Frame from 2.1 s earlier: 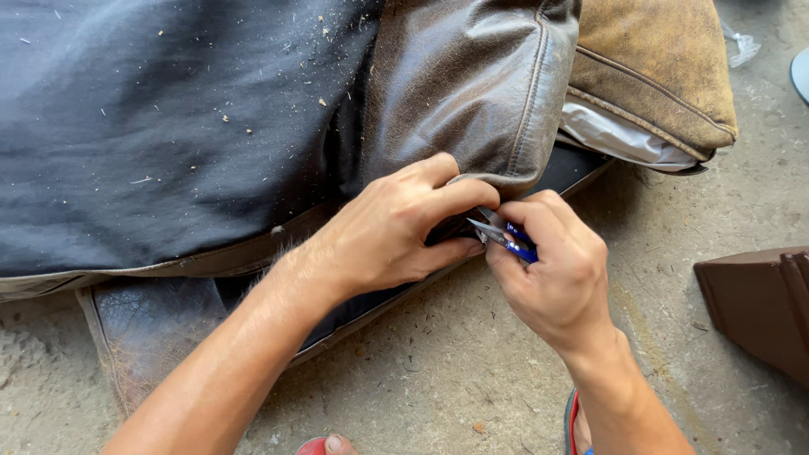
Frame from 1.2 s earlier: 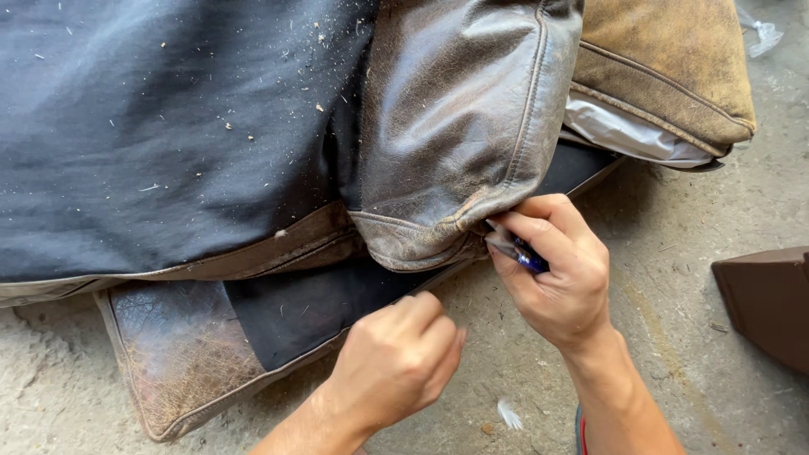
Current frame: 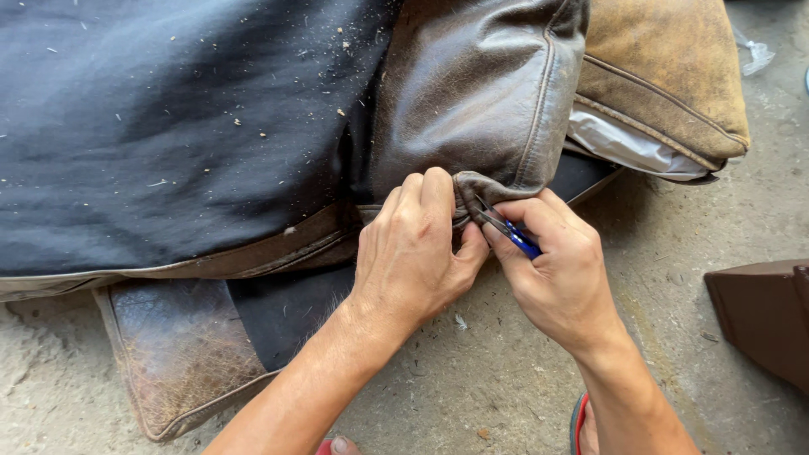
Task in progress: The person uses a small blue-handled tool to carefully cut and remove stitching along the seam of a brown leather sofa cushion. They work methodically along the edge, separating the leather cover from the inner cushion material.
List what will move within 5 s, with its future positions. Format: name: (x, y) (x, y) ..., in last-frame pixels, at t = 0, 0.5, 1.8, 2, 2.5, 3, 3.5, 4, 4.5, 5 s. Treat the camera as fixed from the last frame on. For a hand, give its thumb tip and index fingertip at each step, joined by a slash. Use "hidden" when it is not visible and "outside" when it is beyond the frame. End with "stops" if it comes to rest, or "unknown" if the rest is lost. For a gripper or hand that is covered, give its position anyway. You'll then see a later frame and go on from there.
blue-handled thread snips: (512, 233) (518, 226) (567, 217) (557, 219) (563, 217) (582, 179) (572, 180) (557, 197) (494, 258) (513, 257)
brown leather cushion with black fabric panel: (278, 120) (255, 124) (226, 93) (215, 87) (230, 82) (219, 84) (236, 89) (222, 58) (189, 83) (193, 80)
left hand: (471, 228)/(443, 204) (478, 218)/(453, 189) (496, 228)/(481, 186) (495, 218)/(480, 178) (493, 216)/(477, 180) (474, 228)/(456, 197) (480, 219)/(463, 168) (432, 230)/(442, 191) (448, 216)/(445, 192) (421, 220)/(438, 189)
right hand: (489, 232)/(495, 213) (502, 224)/(499, 206) (539, 220)/(527, 217) (534, 220)/(523, 216) (540, 220)/(530, 215) (564, 165)/(563, 126) (557, 168)/(558, 129) (533, 187)/(544, 139) (463, 224)/(493, 205) (466, 244)/(477, 236)

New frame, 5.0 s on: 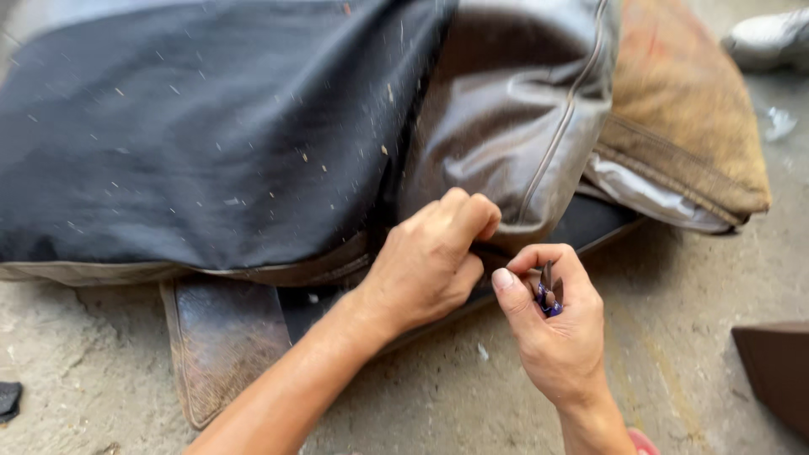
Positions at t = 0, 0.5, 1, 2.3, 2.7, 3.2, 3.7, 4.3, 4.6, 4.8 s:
blue-handled thread snips: (549, 293) (547, 299) (520, 279) (565, 287) (546, 292) (540, 281) (543, 281) stops
brown leather cushion with black fabric panel: (303, 133) (363, 163) (390, 171) (386, 162) (400, 164) (394, 166) stops
left hand: (469, 254)/(487, 228) (494, 258)/(501, 238) (498, 262)/(506, 239) (513, 239)/(516, 232) (522, 244)/(516, 236) (518, 242)/(512, 234) (517, 240)/(514, 232) (522, 240)/(522, 231) (532, 235)/(535, 235) (532, 232)/(536, 236)
right hand: (506, 278)/(516, 272) (504, 272)/(527, 252) (513, 252)/(519, 244) (567, 285)/(541, 276) (528, 280)/(539, 269) (522, 264)/(534, 264) (521, 263)/(535, 264) (521, 265)/(536, 270) (523, 273)/(542, 274) (523, 273)/(542, 278)

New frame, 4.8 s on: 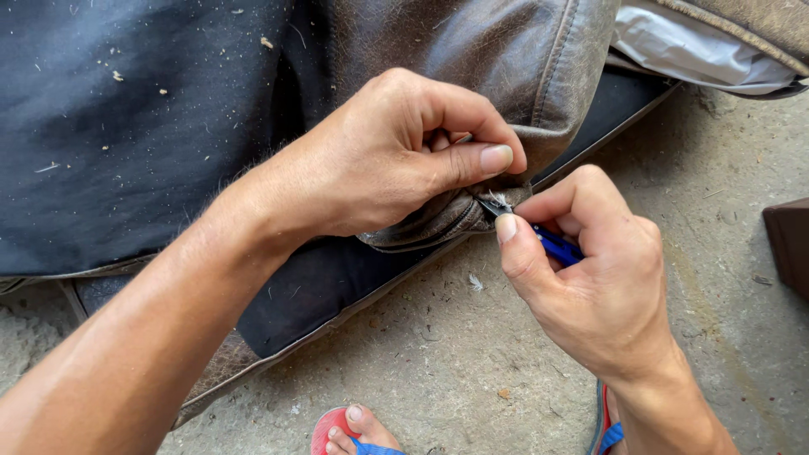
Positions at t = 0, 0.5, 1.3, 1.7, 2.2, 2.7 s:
blue-handled thread snips: (537, 234) (544, 246) (552, 244) (563, 245) (548, 245) (544, 240)
brown leather cushion with black fabric panel: (272, 91) (267, 94) (273, 104) (276, 102) (272, 106) (272, 110)
left hand: (510, 162)/(518, 165) (518, 176)/(530, 177) (520, 183)/(531, 183) (511, 177)/(523, 181) (510, 179)/(525, 182) (511, 175)/(522, 170)
right hand: (504, 221)/(533, 222) (517, 234)/(539, 237) (510, 238)/(529, 248) (525, 236)/(536, 247) (513, 246)/(528, 244) (498, 227)/(519, 234)

